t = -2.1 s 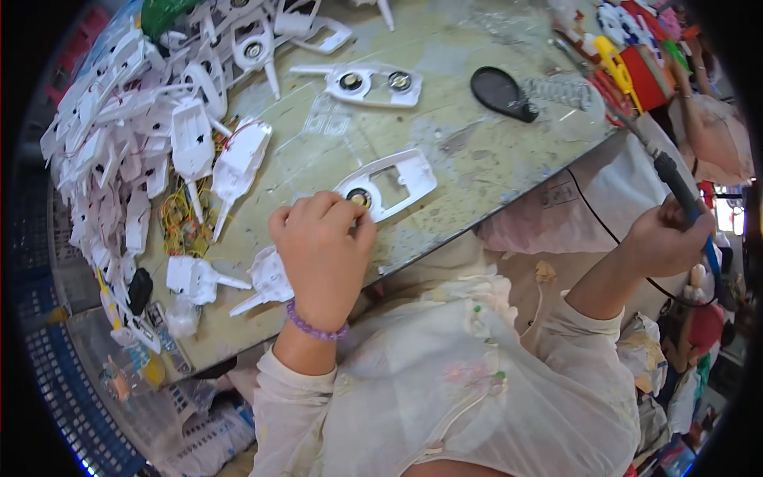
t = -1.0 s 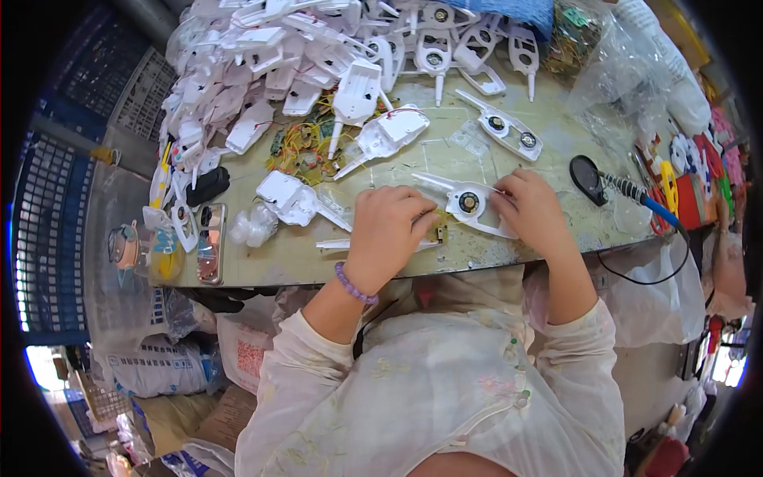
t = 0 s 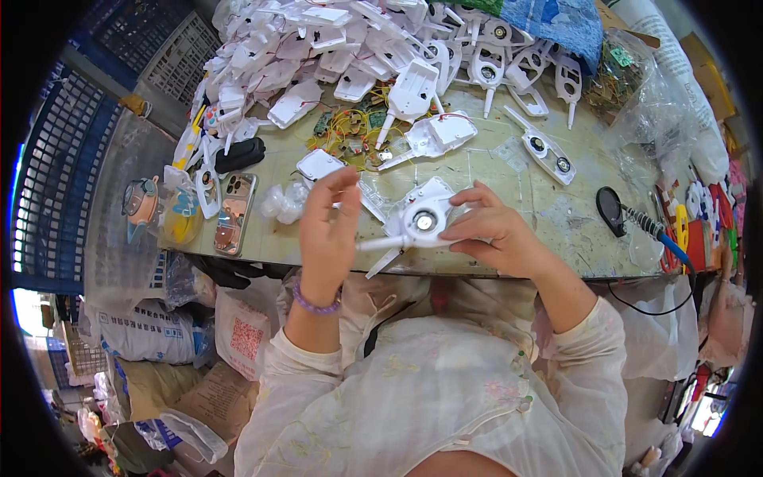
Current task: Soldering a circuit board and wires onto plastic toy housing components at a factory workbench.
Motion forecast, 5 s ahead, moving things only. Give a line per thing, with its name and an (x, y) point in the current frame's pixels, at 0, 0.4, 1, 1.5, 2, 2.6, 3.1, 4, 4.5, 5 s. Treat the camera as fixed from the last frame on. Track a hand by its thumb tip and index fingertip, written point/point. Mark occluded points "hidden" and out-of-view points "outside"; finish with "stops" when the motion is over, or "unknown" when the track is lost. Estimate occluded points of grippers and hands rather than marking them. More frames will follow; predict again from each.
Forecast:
white toy front shell with speaker: (432, 223) (432, 216) (298, 337) hidden hidden hidden hidden hidden hidden hidden
white toy back shell: (420, 200) (435, 195) (298, 331) hidden hidden hidden hidden hidden hidden hidden
white toy back shell with red wires: (438, 137) (438, 137) (441, 138) (453, 209) (445, 246) (445, 246) (445, 246) (453, 240) (451, 242) (455, 251)
small green circuit board with yellow wires: hidden hidden hidden hidden (356, 122) (372, 107) (509, 198) (504, 206) stops
left hand: (370, 200)/(355, 174) (422, 243)/(416, 183) (305, 344)/(303, 340) (330, 325)/(333, 321) (359, 131)/(352, 118) (347, 91)/(350, 96) (493, 221)/(506, 211) (465, 257)/(463, 215) (468, 244)/(483, 228) (487, 245)/(487, 236)
right hand: (459, 245)/(446, 232) (458, 226)/(453, 209) (462, 152)/(455, 127) (466, 234)/(477, 189) (482, 244)/(493, 222) (493, 238)/(500, 222) (522, 208)/(503, 205) (512, 207)/(514, 198) (485, 268)/(489, 258) (501, 245)/(504, 238)

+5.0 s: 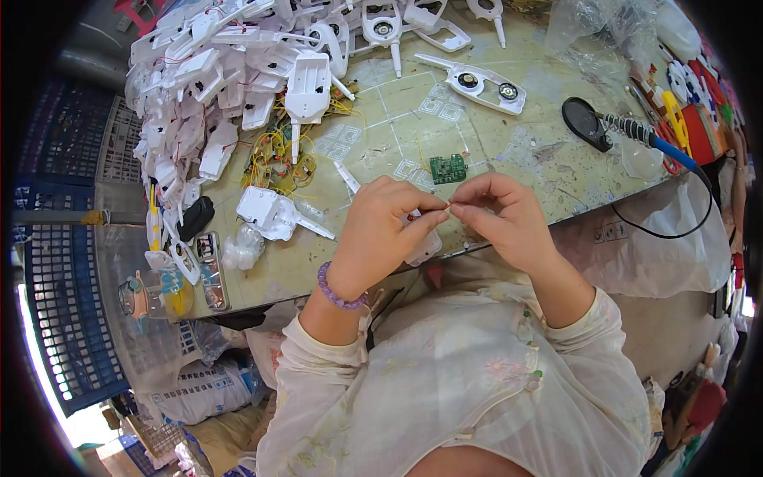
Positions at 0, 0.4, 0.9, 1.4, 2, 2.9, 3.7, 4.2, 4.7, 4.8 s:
blue and black soldering iron: (649, 137) (649, 137) (649, 137) (655, 141) (618, 212) (543, 198) (538, 198) (534, 199) (542, 206) (538, 205)
left hand: (438, 219)/(437, 209) (431, 206)/(428, 198) (431, 208)/(425, 205) (435, 209)/(433, 204) (442, 197)/(441, 193) (435, 204)/(441, 198) stops
right hand: (455, 213)/(456, 204) (453, 207)/(459, 172) (450, 189)/(449, 156) (655, 135)/(662, 134) (646, 220)/(648, 211) (572, 210)/(570, 198) (568, 213)/(565, 201) (551, 218)/(558, 205) (577, 223)/(573, 214) (574, 222)/(568, 213)

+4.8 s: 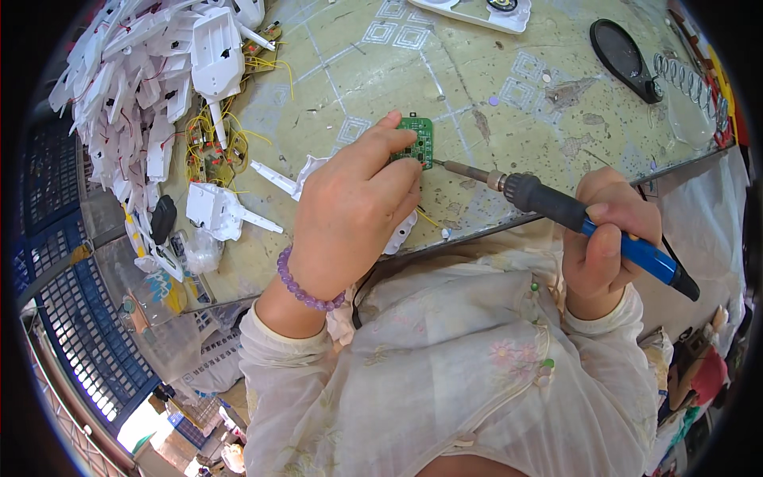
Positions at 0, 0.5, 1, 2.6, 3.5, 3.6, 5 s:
blue and black soldering iron: (554, 204) (602, 185) (607, 192) (538, 217) (542, 214) (541, 214) (544, 226)
left hand: (407, 176)/(406, 168) (386, 209)/(408, 194) (400, 195)/(403, 185) (399, 183)/(400, 180) stops
right hand: (608, 235)/(600, 210) (650, 210)/(645, 189) (650, 213)/(646, 190) (589, 241)/(586, 215) (588, 240)/(590, 218) (587, 240)/(589, 217) (577, 257)/(581, 233)

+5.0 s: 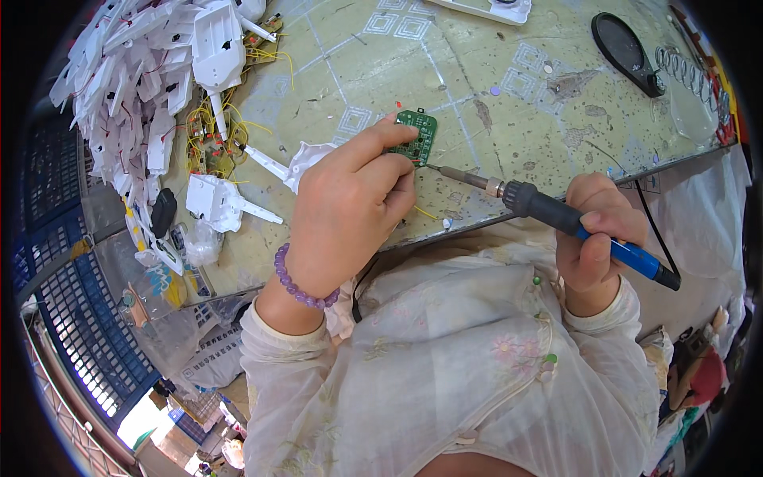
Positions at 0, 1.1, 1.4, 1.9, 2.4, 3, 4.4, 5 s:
white toy back shell with red wires: (325, 180) (343, 189) (366, 176) (351, 173) (321, 184) stops
small green circuit board with yellow wires: (412, 137) (405, 149) (315, 179) (306, 194) (339, 211) (341, 213) (395, 204) (404, 183)
white toy front shell with speaker: (480, 6) (480, 6) (480, 6) (480, 6) outside outside (447, 156) (454, 155)
left hand: (400, 171)/(402, 167) (405, 167)/(402, 108) (326, 206)/(296, 144) (319, 220)/(259, 171) (336, 202)/(329, 189) (333, 195)/(326, 185) (425, 181)/(423, 172) (425, 164)/(421, 160)

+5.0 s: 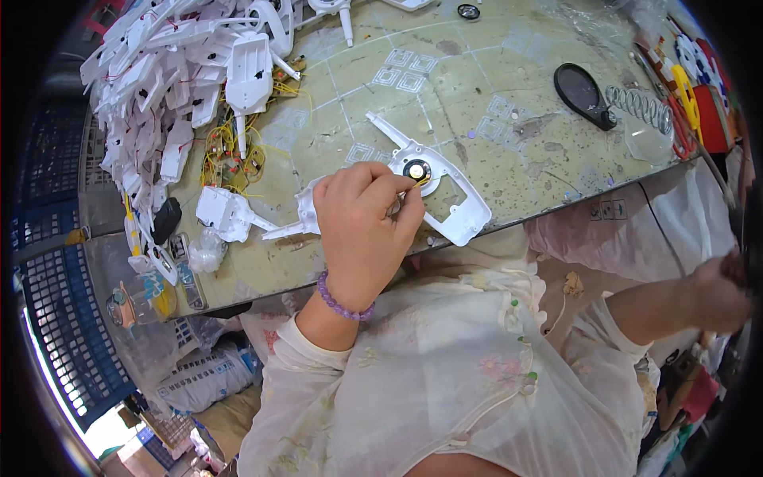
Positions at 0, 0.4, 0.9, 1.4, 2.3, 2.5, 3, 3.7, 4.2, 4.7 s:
blue and black soldering iron: (727, 209) (570, 165) (494, 128) (478, 133) (455, 132) (506, 138) (532, 145) (502, 146) (493, 149) (491, 149)
left hand: (412, 193)/(409, 189) (410, 197)/(408, 195) (414, 193)/(412, 191) (417, 196)/(412, 193) (414, 194)/(413, 194) (416, 193)/(415, 193) (407, 208)/(406, 190) (412, 195)/(413, 190) stops

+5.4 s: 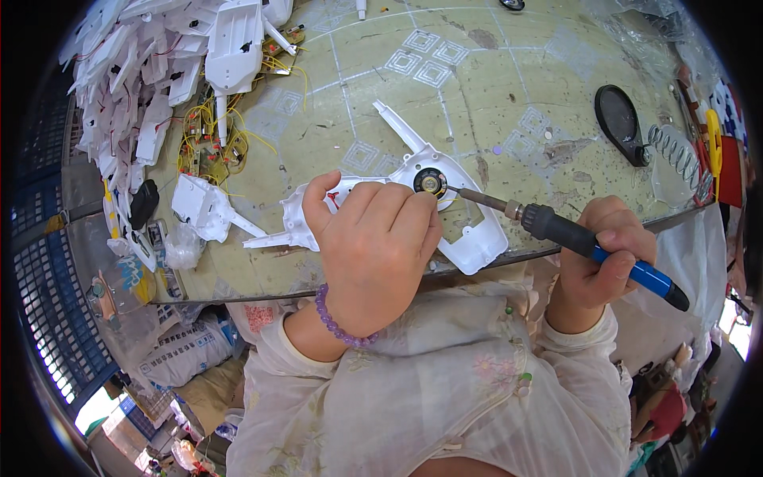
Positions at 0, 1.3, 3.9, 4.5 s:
blue and black soldering iron: (561, 230) (573, 210) (563, 229) (723, 296)
left hand: (422, 208)/(426, 209) (423, 211)/(419, 206) (422, 202)/(426, 199) (349, 225)/(343, 215)
right hand: (624, 264)/(605, 234) (628, 238)/(619, 214) (607, 291)/(600, 248) (732, 326)/(727, 313)

